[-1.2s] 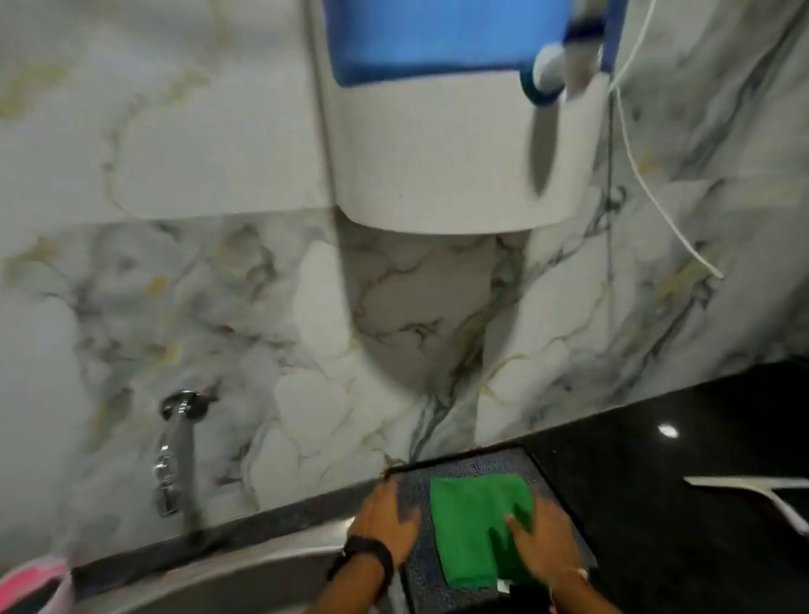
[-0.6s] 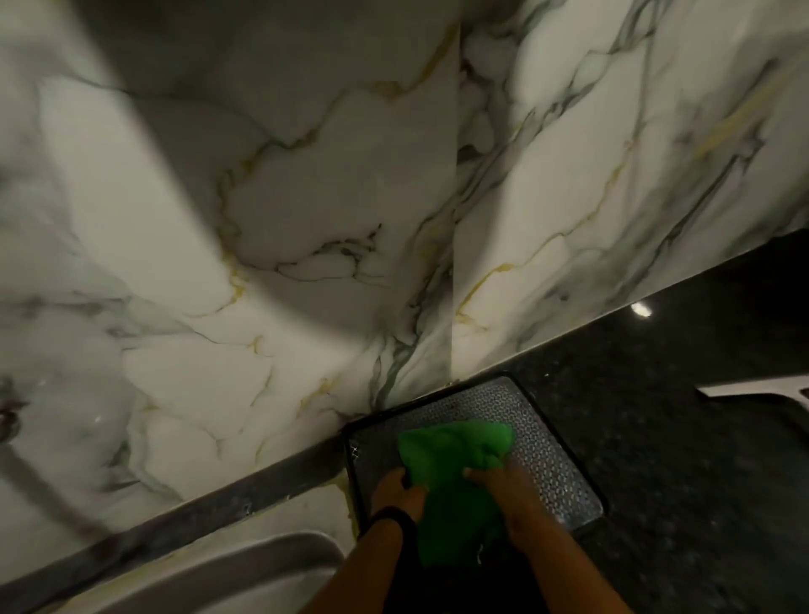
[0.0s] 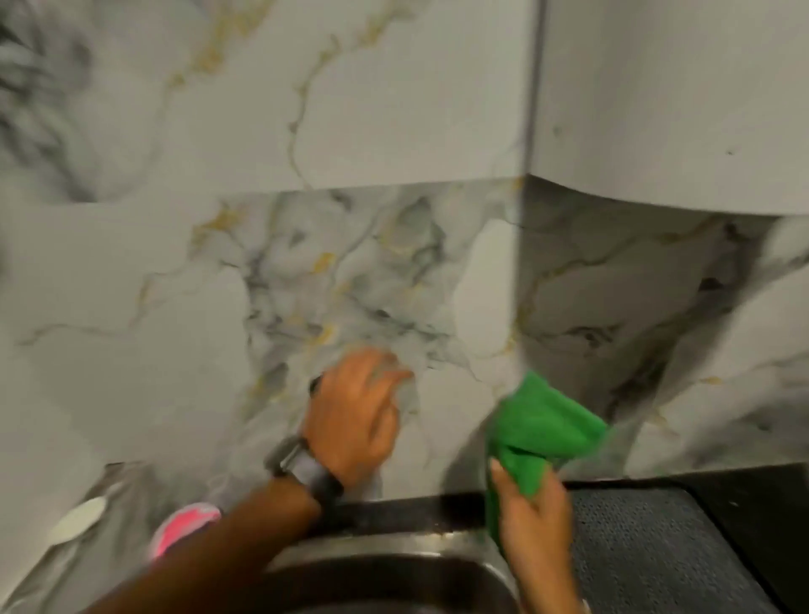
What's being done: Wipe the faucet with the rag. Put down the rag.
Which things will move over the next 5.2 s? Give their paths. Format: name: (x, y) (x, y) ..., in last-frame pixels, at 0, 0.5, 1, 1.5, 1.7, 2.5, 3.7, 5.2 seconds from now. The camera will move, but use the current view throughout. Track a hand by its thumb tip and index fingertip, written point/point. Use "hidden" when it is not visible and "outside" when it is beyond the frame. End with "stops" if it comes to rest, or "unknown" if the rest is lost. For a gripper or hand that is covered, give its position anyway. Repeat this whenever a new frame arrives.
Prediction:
green rag: (533, 443) (329, 419) (294, 389) (295, 388) (291, 439) (323, 430) (321, 476) outside
left hand: (395, 405)/(409, 376) (283, 255)/(303, 209) (282, 260)/(304, 212) (282, 255)/(305, 209) (282, 257)/(304, 211) (284, 258)/(303, 216) (283, 258)/(304, 211) (463, 549)/(455, 545)
right hand: (491, 480)/(495, 467) (334, 396)/(309, 406) (301, 413)/(308, 384) (306, 418)/(308, 392) (295, 472)/(280, 444) (314, 443)/(303, 425) (316, 477)/(311, 472) (606, 593)/(588, 579)

